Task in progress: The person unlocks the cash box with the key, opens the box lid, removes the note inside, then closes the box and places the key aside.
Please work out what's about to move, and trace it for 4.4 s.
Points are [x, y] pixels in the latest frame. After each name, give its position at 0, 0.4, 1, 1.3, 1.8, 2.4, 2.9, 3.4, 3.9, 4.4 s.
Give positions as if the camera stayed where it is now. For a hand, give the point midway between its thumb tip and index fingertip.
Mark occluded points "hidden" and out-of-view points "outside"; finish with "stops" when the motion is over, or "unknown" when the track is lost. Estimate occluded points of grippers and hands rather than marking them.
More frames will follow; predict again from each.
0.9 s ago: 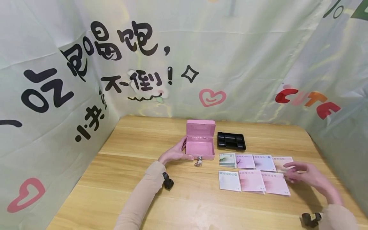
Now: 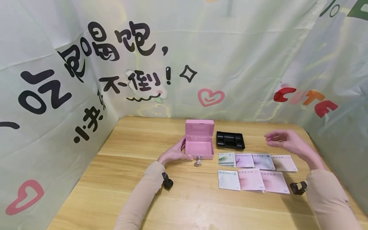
right hand: [270, 141] [259, 134] [239, 134] [234, 136] [232, 139] [231, 142] stops

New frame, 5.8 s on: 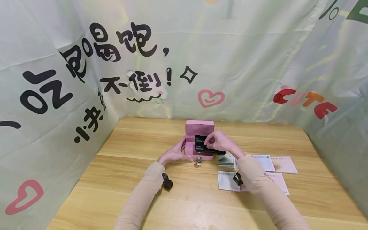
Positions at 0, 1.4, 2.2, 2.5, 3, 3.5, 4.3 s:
black plastic coin tray: [208, 145] [199, 145] stops
right hand: [210, 147] [201, 148] [200, 148] [200, 149] [199, 147] [199, 140] [213, 131]

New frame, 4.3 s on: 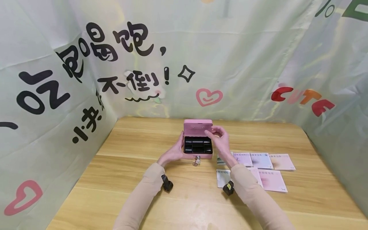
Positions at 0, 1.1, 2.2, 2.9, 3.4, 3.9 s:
right hand: [211, 130] [216, 127] [216, 139] [215, 146] stops

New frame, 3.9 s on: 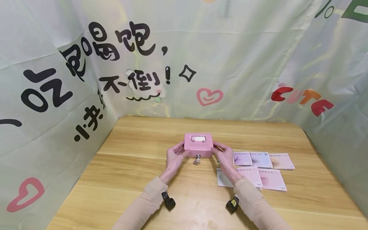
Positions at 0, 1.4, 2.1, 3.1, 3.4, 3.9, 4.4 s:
left hand: [190, 147] [193, 139] [193, 142] stops
right hand: [216, 147] [208, 159] [202, 162] [200, 164] [201, 164] stops

